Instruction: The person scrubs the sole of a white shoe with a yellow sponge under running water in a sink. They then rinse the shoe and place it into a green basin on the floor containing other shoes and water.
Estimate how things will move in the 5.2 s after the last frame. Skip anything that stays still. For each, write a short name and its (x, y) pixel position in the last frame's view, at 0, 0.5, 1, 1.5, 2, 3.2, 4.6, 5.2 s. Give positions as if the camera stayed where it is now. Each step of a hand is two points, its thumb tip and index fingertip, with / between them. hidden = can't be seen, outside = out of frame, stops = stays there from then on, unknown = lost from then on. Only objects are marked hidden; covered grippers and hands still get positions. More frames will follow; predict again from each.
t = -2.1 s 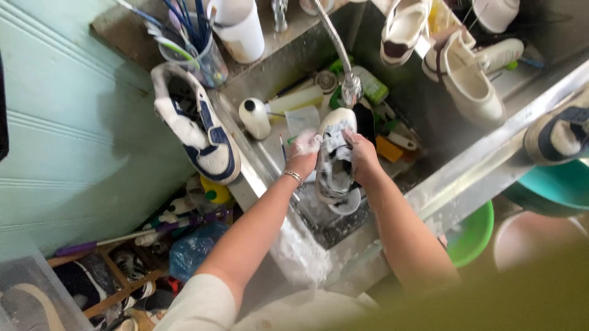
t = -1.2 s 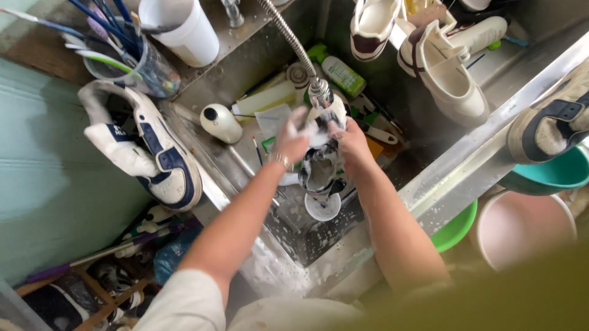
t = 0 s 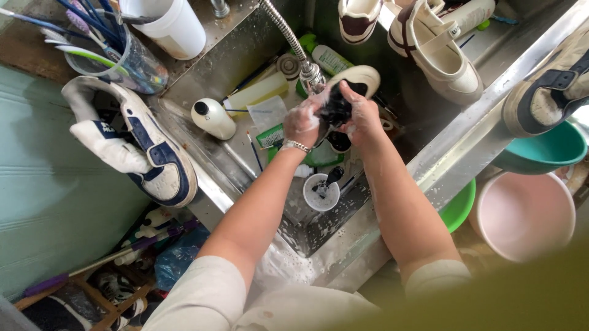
small black sneaker with cream sole: (342, 101) (352, 98) (331, 105) (346, 101) (316, 115) (270, 103) (291, 137) (288, 129)
yellow-orange scrub brush: hidden hidden hidden hidden hidden (362, 131) (302, 125) (300, 129)
left hand: (313, 111)/(321, 109) (325, 102)/(338, 80) (316, 117)/(322, 109) (322, 107)/(321, 105) (300, 113)/(297, 121) (279, 114)/(247, 95) (280, 104)/(295, 103) (277, 113)/(291, 109)
right hand: (340, 80)/(349, 95) (358, 74)/(372, 90) (326, 92)/(350, 92) (334, 87)/(369, 98) (337, 92)/(341, 105) (364, 120)/(372, 116) (298, 125)/(311, 101) (299, 130)/(310, 107)

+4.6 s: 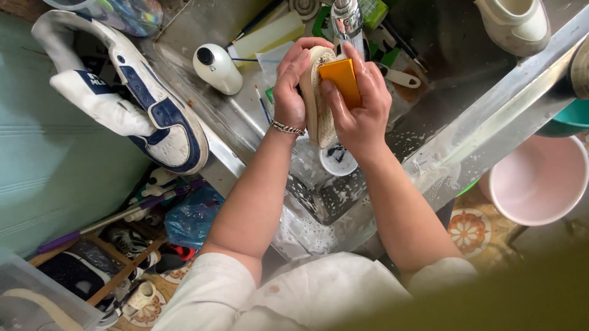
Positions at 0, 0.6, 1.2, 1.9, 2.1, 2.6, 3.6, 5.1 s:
small black sneaker with cream sole: (319, 97) (315, 86) (322, 104) (328, 117) (319, 107) (318, 106) (318, 112) (316, 106)
yellow-orange scrub brush: (341, 83) (334, 90) (342, 90) (352, 68) (359, 88) (341, 86) (336, 85) (336, 85)
left hand: (310, 54)/(327, 53) (303, 65)/(318, 61) (298, 68)/(317, 65) (319, 77)/(328, 81) (289, 66)/(305, 66) (304, 69)/(304, 76) (301, 64)/(305, 74) (296, 70)/(302, 76)
right hand: (328, 81)/(346, 49) (327, 87)/(345, 58) (329, 88)/(344, 55) (345, 59)/(372, 33) (348, 85)/(367, 49) (327, 85)/(344, 66) (326, 78)/(336, 64) (324, 79)/(337, 64)

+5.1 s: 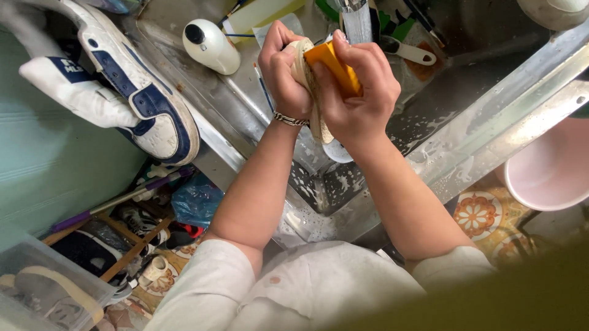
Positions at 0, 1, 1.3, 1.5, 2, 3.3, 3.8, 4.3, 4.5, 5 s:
small black sneaker with cream sole: (313, 92) (316, 93) (314, 91) (311, 87) (314, 96) (319, 95) (335, 104) (348, 88) (352, 84) (321, 110)
yellow-orange scrub brush: (334, 69) (338, 64) (337, 63) (337, 68) (338, 65) (341, 64) (417, 28) (437, 24) (441, 20) (379, 45)
left hand: (290, 51)/(297, 58) (294, 52)/(296, 61) (280, 53)/(297, 57) (281, 48)/(291, 51) (292, 49)/(300, 57) (300, 52)/(304, 59) (313, 34)/(319, 51) (335, 21)/(326, 36) (337, 13)/(340, 31) (300, 35)/(326, 44)
right hand: (321, 61)/(335, 44) (325, 55)/(342, 37) (326, 56)/(344, 40) (323, 63)/(340, 46) (327, 59)/(341, 43) (330, 60)/(346, 38) (409, 17)/(437, 4) (437, 6)/outside (412, 8)/(450, 3) (365, 43)/(373, 18)

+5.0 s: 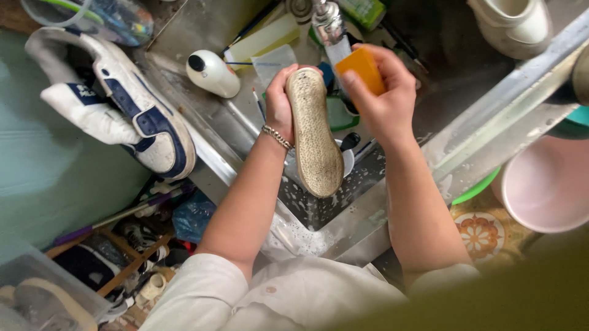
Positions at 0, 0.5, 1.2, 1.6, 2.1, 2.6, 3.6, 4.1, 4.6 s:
small black sneaker with cream sole: (313, 131) (306, 109) (306, 96) (299, 93) (297, 93) (313, 95) (301, 97) (318, 102) (343, 89)
yellow-orange scrub brush: (361, 74) (326, 96) (341, 78) (328, 94) (329, 95) (343, 70) (324, 93) (372, 63) (391, 57)
left hand: (293, 65)/(317, 72) (279, 62)/(298, 67) (276, 71)/(290, 68) (277, 67)/(289, 64) (278, 69)/(292, 64) (294, 69)/(308, 70) (293, 57)/(287, 62) (299, 51)/(296, 63) (323, 36)/(332, 41)
right hand: (348, 72)/(355, 51) (310, 97)/(322, 68) (331, 73)/(352, 45) (311, 95)/(323, 66) (313, 96)/(324, 67) (337, 70)/(348, 44) (316, 93)/(326, 59) (366, 60)/(383, 34) (386, 55)/(403, 33)

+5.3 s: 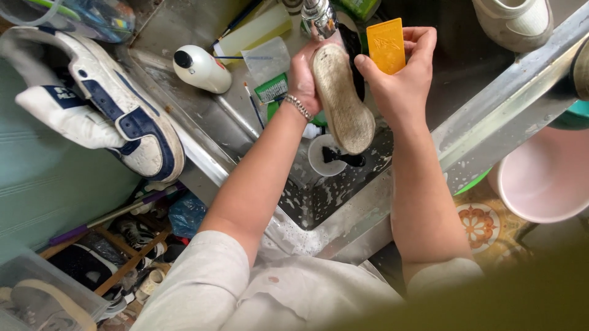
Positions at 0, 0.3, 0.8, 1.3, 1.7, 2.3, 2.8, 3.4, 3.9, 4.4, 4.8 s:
small black sneaker with cream sole: (341, 97) (313, 111) (313, 118) (301, 101) (305, 108) (309, 113) (309, 117) (307, 118) stops
yellow-orange scrub brush: (387, 48) (342, 66) (322, 61) (330, 64) (313, 78) (314, 76) (308, 77) (307, 71) (318, 76) (308, 59) (317, 78)
left hand: (324, 37)/(340, 47) (289, 61)/(301, 69) (292, 68)/(288, 84) (278, 51)/(275, 72) (282, 55)/(279, 73) (285, 56)/(282, 71) (283, 52)/(279, 69) (285, 51)/(278, 69) (289, 53)/(282, 71) (293, 54)/(289, 74) (285, 54)/(278, 73)
right hand: (361, 56)/(400, 41) (331, 78)/(339, 47) (313, 75)/(322, 28) (322, 76)/(328, 44) (307, 78)/(313, 57) (315, 76)/(314, 54) (309, 76)/(306, 57) (313, 72)/(307, 56) (314, 77)/(318, 53) (317, 62)/(315, 44) (309, 77)/(316, 50)

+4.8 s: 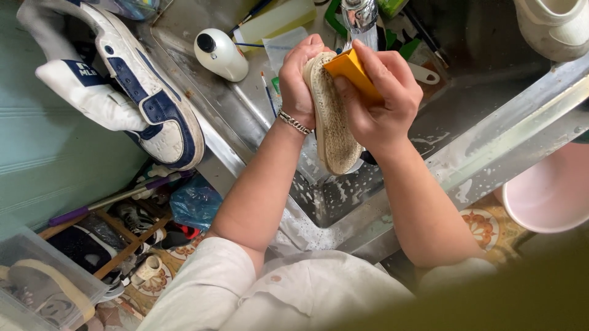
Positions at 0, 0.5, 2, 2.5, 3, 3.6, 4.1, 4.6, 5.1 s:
small black sneaker with cream sole: (331, 114) (338, 116) (372, 84) (345, 107) (325, 161) (348, 179) (349, 175) (354, 186) (350, 176)
yellow-orange scrub brush: (353, 75) (371, 60) (397, 66) (380, 106) (410, 89) (387, 211) (382, 214) (411, 202) (377, 229)
left hand: (319, 47)/(308, 66) (321, 43)/(313, 67) (341, 28)/(345, 35) (309, 66)/(342, 85) (294, 176)/(309, 162) (318, 199)/(331, 182) (319, 195)/(331, 179) (320, 198)/(320, 208) (320, 195)/(332, 184)
right hand: (344, 73)/(358, 46) (362, 56)/(385, 29) (367, 93)/(400, 72) (373, 136)/(378, 97) (373, 109)/(399, 83) (376, 213)/(390, 192) (377, 213)/(389, 202) (404, 200)/(425, 186) (365, 229)/(383, 212)

